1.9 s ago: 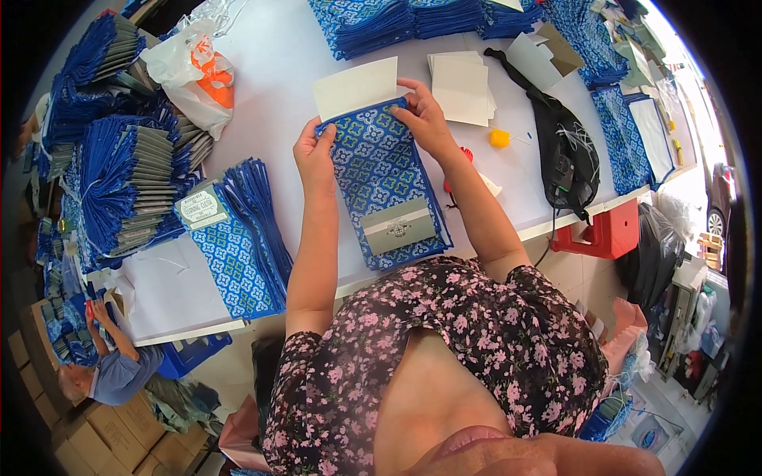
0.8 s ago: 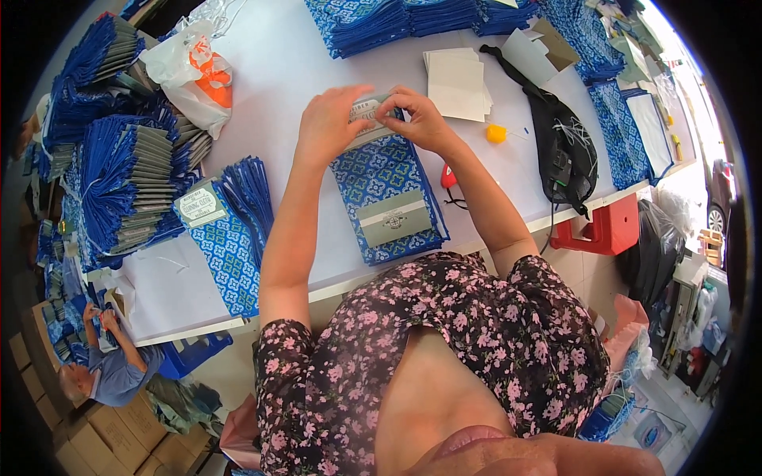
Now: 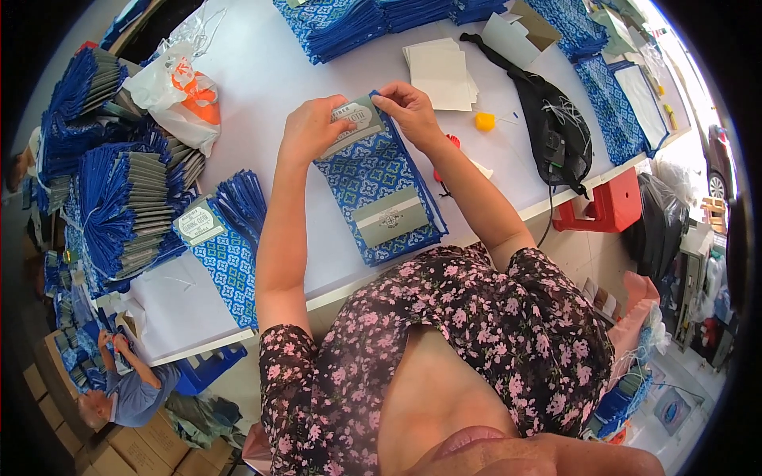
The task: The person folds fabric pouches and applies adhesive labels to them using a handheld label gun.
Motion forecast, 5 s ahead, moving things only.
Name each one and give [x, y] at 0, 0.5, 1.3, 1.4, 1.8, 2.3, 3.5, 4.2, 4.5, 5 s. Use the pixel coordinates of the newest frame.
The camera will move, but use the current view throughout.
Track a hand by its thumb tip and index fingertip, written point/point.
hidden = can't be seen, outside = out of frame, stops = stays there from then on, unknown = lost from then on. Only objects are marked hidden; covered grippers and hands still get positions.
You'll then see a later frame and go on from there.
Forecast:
red tagging gun: [448, 157] [448, 157] [448, 157] [448, 157] [461, 151] [464, 141] [399, 143] stops
grey printed header card: [352, 123] [345, 124] [346, 115] [350, 117] [361, 110] [357, 113] [356, 111] [354, 118] stops
left hand: [351, 125]/[346, 118] [346, 122]/[342, 115] [349, 115]/[342, 109] [353, 116]/[346, 110] [361, 110]/[361, 104] [360, 115]/[359, 104] [360, 114]/[359, 104] [357, 120]/[356, 108] stops
right hand: [375, 101]/[373, 100] [382, 153]/[389, 131] [361, 181]/[375, 161] [386, 165]/[400, 151] [458, 166]/[471, 144] [462, 164]/[468, 146] [388, 156]/[397, 140] [397, 160]/[394, 143] stops

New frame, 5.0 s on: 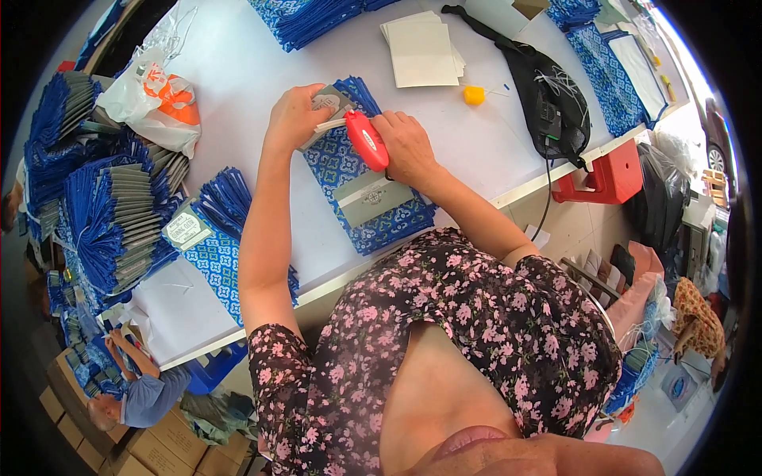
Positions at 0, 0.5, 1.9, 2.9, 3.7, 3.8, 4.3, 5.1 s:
red tagging gun: [367, 140] [366, 134] [330, 122] [297, 174] [301, 170] [303, 174] [414, 130] [465, 138]
grey printed header card: [325, 107] [331, 103] [316, 101] [316, 104] [320, 109] [321, 111] [344, 126] [381, 208]
blue patterned cloth: [341, 155] [343, 153] [346, 149] [343, 160] [344, 165] [345, 165] [355, 153] [370, 172]
left hand: [332, 109]/[333, 96] [339, 109]/[339, 95] [276, 130]/[278, 117] [276, 131]/[277, 119] [283, 136]/[283, 125] [286, 135]/[285, 124] [302, 147]/[306, 138] [312, 140]/[292, 129]
right hand: [381, 146]/[374, 127] [379, 142]/[376, 125] [326, 127]/[336, 105] [319, 171]/[314, 158] [321, 170]/[318, 158] [325, 171]/[321, 158] [420, 146]/[421, 127] [479, 138]/[486, 118]

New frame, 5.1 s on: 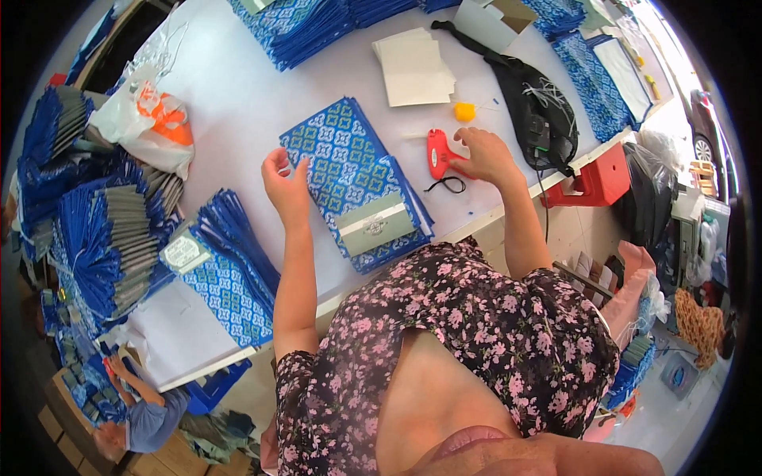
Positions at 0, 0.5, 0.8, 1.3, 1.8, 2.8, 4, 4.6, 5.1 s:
grey printed header card: [416, 71] [409, 73] [420, 68] [296, 103] [288, 114] [274, 123] [273, 121] [262, 119] [265, 118]
blue patterned cloth: [335, 145] [326, 143] [326, 146] [331, 155] [316, 154] [305, 160] [302, 160] stops
left hand: [305, 163]/[286, 153] [297, 146]/[281, 146] [296, 143]/[290, 152] [314, 177]/[308, 169] [288, 152]/[271, 147] [260, 166]/[258, 166] [258, 152]/[254, 145] [246, 149]/[241, 146] [263, 154]/[245, 137]
right hand: [456, 153]/[462, 134] [422, 70]/[434, 65] [434, 65]/[436, 66] [333, 88]/[328, 90] [327, 114]/[320, 108] [318, 130]/[318, 125] [314, 127]/[314, 124] [307, 127]/[310, 122] [308, 127]/[310, 123]

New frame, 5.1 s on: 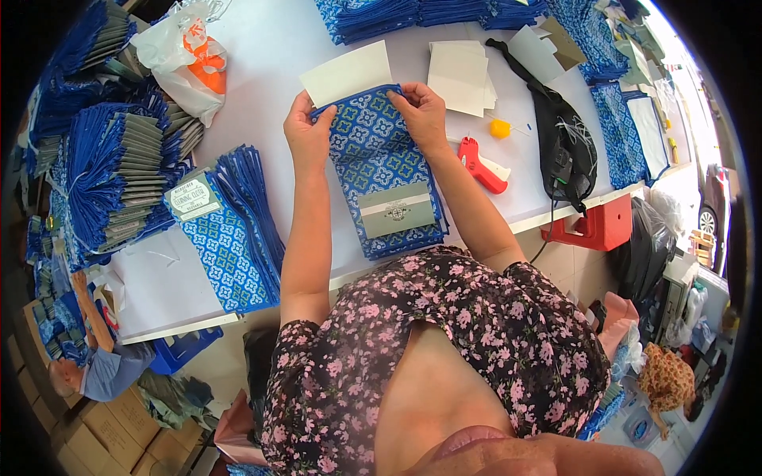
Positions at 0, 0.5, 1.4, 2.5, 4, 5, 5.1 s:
grey printed header card: [346, 74] [351, 72] [355, 71] [365, 105] [369, 111] [395, 111] [393, 111]
blue patterned cloth: [366, 126] [365, 125] [367, 123] [375, 136] [377, 143] [404, 139] [402, 139]
left hand: [337, 108]/[322, 85] [333, 111]/[318, 79] [331, 109]/[322, 81] [336, 108]/[338, 107] [370, 105]/[368, 94] [396, 108]/[394, 102] [395, 106]/[394, 100]
right hand: [389, 96]/[391, 93] [391, 94]/[391, 92] [393, 93]/[396, 78] [398, 93]/[393, 87] [392, 98]/[392, 88] [476, 122]/[482, 120] [487, 147]/[494, 141]

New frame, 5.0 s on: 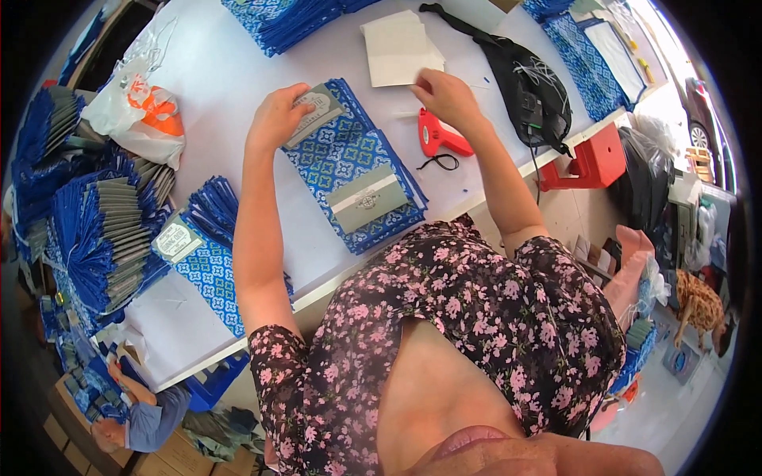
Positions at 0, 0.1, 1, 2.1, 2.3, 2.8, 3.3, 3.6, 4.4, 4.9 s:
red tagging gun: [436, 133] [436, 133] [364, 105] [330, 88] [339, 132] [335, 150] [335, 148] [336, 148] [335, 151] [332, 141]
grey printed header card: [312, 112] [310, 112] [284, 122] [285, 125] [280, 126] [284, 124] [287, 123] [294, 120] stops
blue patterned cloth: [330, 138] [329, 138] [304, 153] [303, 154] [300, 155] [296, 160] [299, 159] stops
left hand: [311, 108]/[310, 102] [310, 107]/[310, 99] [288, 119]/[294, 102] [292, 124]/[294, 105] [287, 124]/[290, 105] [289, 122]/[294, 105] [292, 122]/[297, 104] [297, 122]/[297, 107] [305, 122]/[307, 112] [302, 120]/[306, 106]
right hand: [409, 94]/[416, 90] [432, 117]/[440, 109] [338, 129]/[343, 104] [316, 112]/[320, 88] [325, 143]/[332, 118] [345, 157]/[339, 140] [346, 152]/[340, 137] [348, 152]/[343, 139] [347, 151]/[343, 138] [344, 146]/[341, 131]

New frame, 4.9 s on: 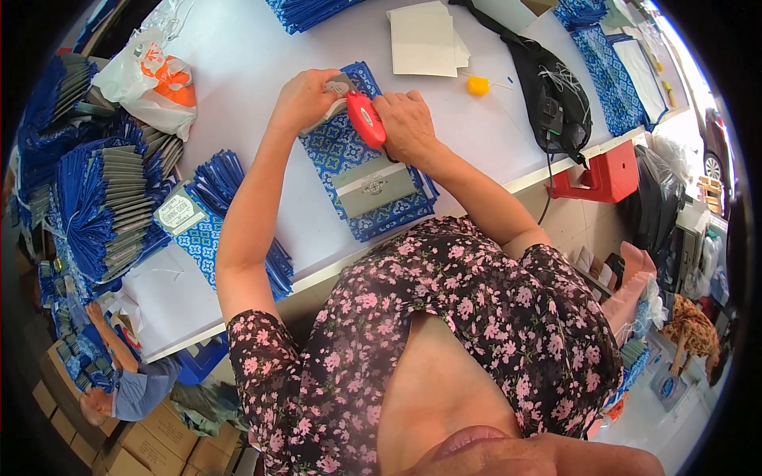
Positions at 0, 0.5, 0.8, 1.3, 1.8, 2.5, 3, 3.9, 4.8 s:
red tagging gun: [366, 120] [390, 99] [357, 76] [344, 105] [313, 150] [310, 149] [309, 145] [458, 115] [481, 127]
grey printed header card: [333, 94] [325, 95] [328, 90] [306, 99] [309, 100] [314, 102] [315, 101] [375, 184] [389, 188]
blue patterned cloth: [333, 134] [342, 125] [339, 126] [325, 134] [329, 128] [332, 130] [332, 128] [363, 153] [383, 155]
left hand: [337, 94]/[341, 81] [328, 92]/[330, 80] [323, 90]/[326, 73] [275, 120]/[274, 110] [279, 122]/[279, 110] [284, 123]/[285, 113] [283, 119]/[285, 110] [357, 213]/[355, 193] [323, 99]/[302, 97]
right hand: [379, 126]/[378, 110] [377, 122]/[384, 100] [341, 98]/[347, 74] [334, 111]/[336, 94] [320, 154]/[320, 142] [319, 148]/[316, 135] [317, 144]/[316, 133] [468, 135]/[478, 116] [473, 33]/[482, 38]

